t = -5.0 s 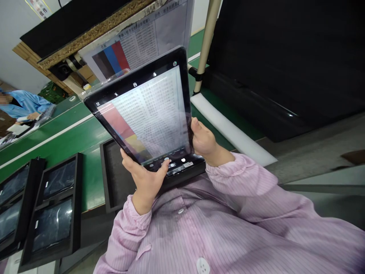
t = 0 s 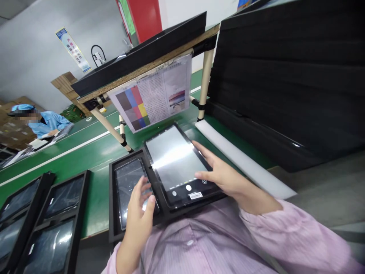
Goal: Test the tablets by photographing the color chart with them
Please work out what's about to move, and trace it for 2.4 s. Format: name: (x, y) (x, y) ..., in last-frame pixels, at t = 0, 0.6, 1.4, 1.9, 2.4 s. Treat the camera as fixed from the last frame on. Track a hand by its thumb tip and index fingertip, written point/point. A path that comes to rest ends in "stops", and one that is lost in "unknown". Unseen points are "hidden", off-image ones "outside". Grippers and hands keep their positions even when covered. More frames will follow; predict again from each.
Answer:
gray tablet in plastic sleeve: (180, 166) (154, 139) (156, 144) (172, 166) (186, 169)
left hand: (152, 193)/(145, 177) (169, 174)/(131, 163) (148, 179)/(131, 165) (138, 178)/(135, 166) (157, 169)/(155, 165)
right hand: (189, 170)/(190, 141) (190, 137)/(168, 143) (193, 142)/(168, 147) (192, 147)/(182, 114) (196, 129)/(187, 127)

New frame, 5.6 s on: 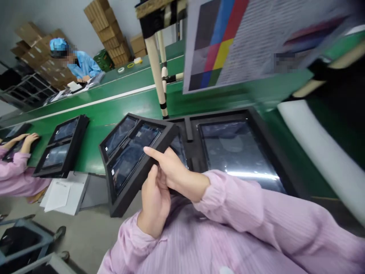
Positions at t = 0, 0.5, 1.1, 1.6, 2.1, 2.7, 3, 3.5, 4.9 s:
black two-slot foam tray: (134, 156) (191, 153) (216, 152) stops
gray tablet in plastic sleeve: (119, 135) (150, 137) (167, 150) (167, 154) stops
gray tablet in plastic sleeve: (134, 158) (184, 151) (240, 150) (243, 155) (239, 156) stops
long white foam strip: (325, 156) (325, 156) (325, 156) (325, 156) (325, 156) (325, 156) (325, 156) (325, 156) (284, 153)
left hand: (153, 163)/(158, 161) (102, 172)/(114, 171) (142, 171)/(138, 170) (148, 156)/(139, 142) (182, 127)/(182, 124) (158, 176)/(167, 165) (152, 189)/(163, 183) (157, 135)/(159, 129) (153, 188)/(160, 178)
right hand: (143, 148)/(144, 146) (235, 108)/(226, 117) (273, 122)/(274, 114) (283, 138)/(277, 131) (252, 130)/(253, 127) (274, 185)/(252, 175) (269, 206)/(246, 191) (254, 151)/(241, 143) (302, 159)/(277, 146)

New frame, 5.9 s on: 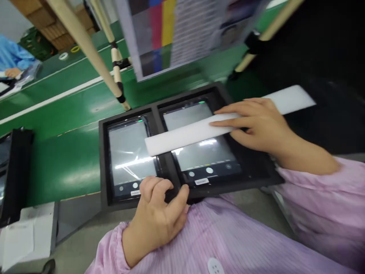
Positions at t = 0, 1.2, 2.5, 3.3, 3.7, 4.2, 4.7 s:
gray tablet in plastic sleeve: (133, 158) (133, 158) (133, 158) (137, 160) (161, 100) (177, 94) (177, 92)
long white foam strip: (231, 122) (250, 110) (271, 133) stops
left hand: (179, 199)/(185, 186) (146, 200)/(147, 185) (121, 190)/(113, 181) (105, 175)/(107, 159) (134, 159)/(126, 138) (187, 154)/(129, 131) (193, 155)/(130, 132)
right hand: (229, 124)/(211, 124) (252, 135)/(254, 127) (189, 170)/(176, 143) (191, 167)/(177, 146) (288, 121)/(230, 93) (283, 108)/(218, 106) (290, 107)/(220, 111)

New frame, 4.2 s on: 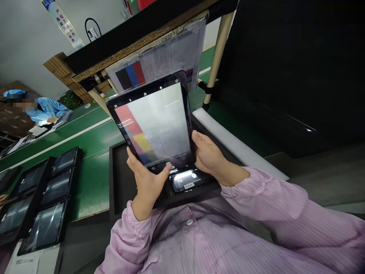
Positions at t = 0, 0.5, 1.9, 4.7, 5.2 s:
gray tablet in plastic sleeve: (154, 126) (153, 125) (160, 121) (137, 168) (138, 169)
left hand: (168, 163)/(127, 148) (172, 163)/(127, 148) (177, 157)/(137, 145) unknown
right hand: (191, 129)/(176, 130) (193, 129)/(177, 133) (204, 122)/(186, 126) (134, 193)/(128, 160) (138, 187)/(130, 159)

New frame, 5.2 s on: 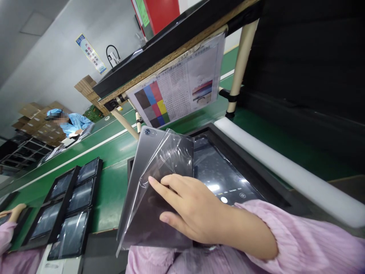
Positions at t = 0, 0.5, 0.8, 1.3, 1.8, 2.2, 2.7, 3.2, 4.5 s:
gray tablet in plastic sleeve: (158, 190) (162, 189) (164, 188) (166, 187) (168, 188) (167, 187) (169, 186) (169, 187) (177, 184)
right hand: (160, 216)/(150, 180) (163, 127)/(166, 127) (159, 132)/(161, 127) (159, 133)/(162, 128) (161, 132)/(163, 128) (162, 133)/(163, 128) (163, 132)/(164, 128) (161, 134)/(164, 128) (180, 129)/(186, 123)

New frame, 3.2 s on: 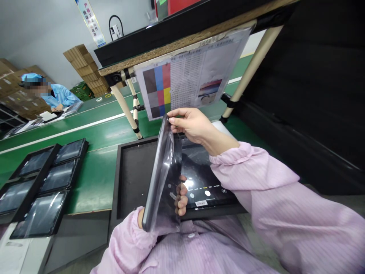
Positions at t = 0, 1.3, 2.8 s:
gray tablet in plastic sleeve: (162, 175) (171, 173) (177, 134)
left hand: (174, 175)/(184, 179) (173, 168)/(175, 170) (180, 178)/(142, 152)
right hand: (164, 121)/(168, 116) (186, 118)/(194, 114) (232, 125)/(198, 132)

